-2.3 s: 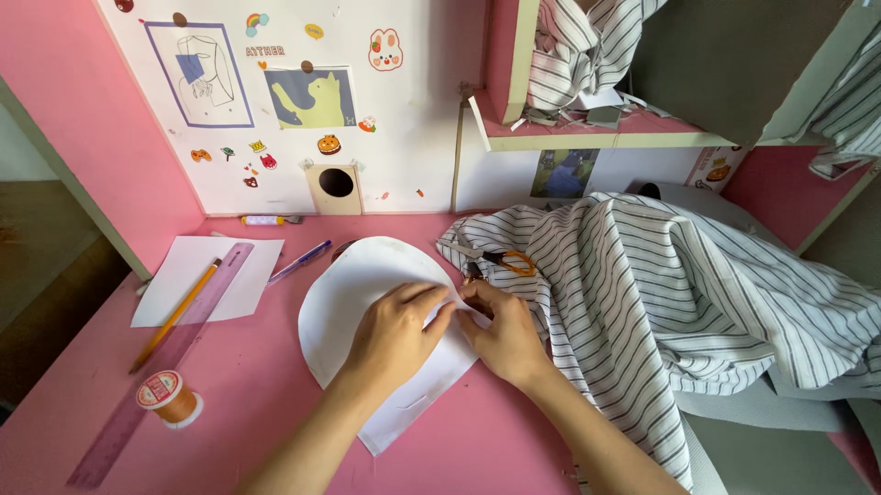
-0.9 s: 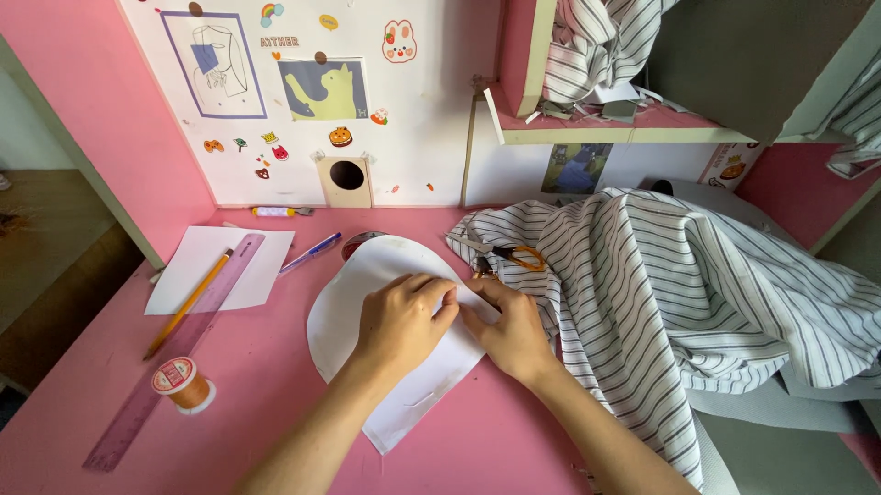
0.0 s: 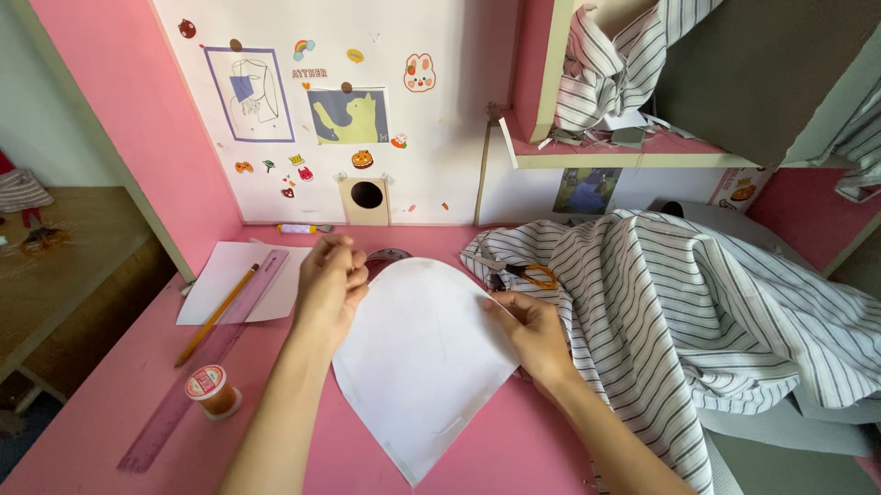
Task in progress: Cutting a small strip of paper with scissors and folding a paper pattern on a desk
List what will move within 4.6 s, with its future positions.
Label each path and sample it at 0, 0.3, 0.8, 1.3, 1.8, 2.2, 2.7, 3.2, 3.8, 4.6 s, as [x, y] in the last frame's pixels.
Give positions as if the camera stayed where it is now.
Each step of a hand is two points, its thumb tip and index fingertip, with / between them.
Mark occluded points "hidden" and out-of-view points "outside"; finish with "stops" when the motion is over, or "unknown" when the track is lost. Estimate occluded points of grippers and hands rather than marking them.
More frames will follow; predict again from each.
white rounded paper pattern: [420, 357] [428, 356] [441, 348] [456, 301] [475, 263] [481, 264] [481, 258] [486, 260] [518, 249] [526, 247]
left hand: [354, 255]/[350, 243] [379, 280]/[403, 279] [392, 285]/[383, 293] [403, 266]/[375, 230] [499, 342]/[492, 340] [464, 361]/[484, 359] [498, 343]/[492, 329] [463, 345]/[481, 336] [436, 290]/[436, 268] [493, 349]/[484, 366]
right hand: [486, 305]/[478, 303] [502, 301]/[486, 300] [513, 284]/[504, 288] [484, 320]/[485, 303] [495, 307]/[498, 291] [498, 306]/[505, 300] [503, 303]/[506, 289] [507, 302]/[518, 286] [528, 279]/[542, 272] [532, 277]/[549, 276]

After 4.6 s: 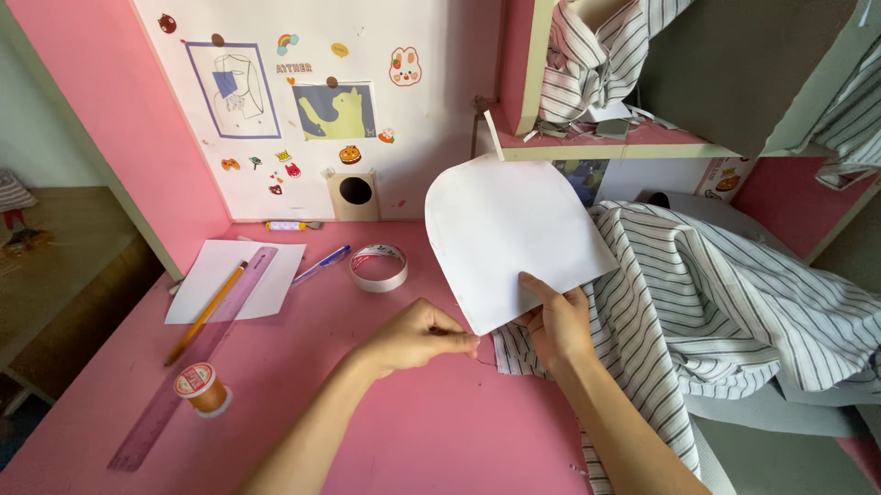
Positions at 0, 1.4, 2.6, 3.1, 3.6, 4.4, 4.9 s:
white rounded paper pattern: [512, 239] [444, 310] [441, 311] [441, 311] [441, 309] [443, 309] [446, 300]
left hand: [480, 341]/[472, 358] [449, 308]/[456, 301] [447, 309]/[450, 308] [451, 309]/[450, 303] [450, 309]/[453, 301] [450, 310]/[453, 305] [412, 273]/[417, 274]
right hand: [519, 269]/[536, 268] [463, 319]/[472, 289] [461, 317]/[469, 290] [461, 316]/[469, 287] [461, 315]/[471, 284] [463, 316]/[470, 286] [468, 309]/[480, 278]

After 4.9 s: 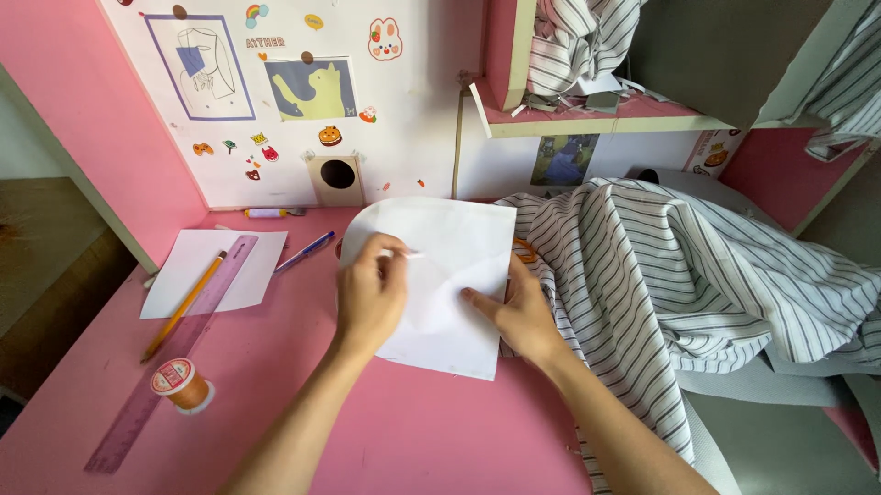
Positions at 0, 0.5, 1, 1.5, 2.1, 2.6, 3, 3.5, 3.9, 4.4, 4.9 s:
white rounded paper pattern: [435, 285] [465, 248] [444, 213] [484, 221] [487, 237] [486, 239] [484, 239] [476, 239] [472, 234] [475, 256] [457, 272]
left hand: [399, 258]/[403, 258] [310, 218]/[313, 247] [398, 247]/[370, 270] [418, 267]/[378, 252] [426, 282]/[431, 283] [421, 280]/[418, 302] [423, 282]/[422, 297] [424, 281]/[426, 278] [363, 184]/[357, 207] outside [773, 29]/[695, 47]
right hand: [457, 292]/[470, 260] [496, 260]/[512, 240] [574, 239]/[506, 236] [488, 262]/[483, 258] [468, 270]/[469, 270] [465, 276]/[465, 274] [467, 280]/[467, 274] [466, 280]/[467, 271] [473, 264]/[466, 261] [463, 249]/[462, 258] [475, 303]/[471, 287]

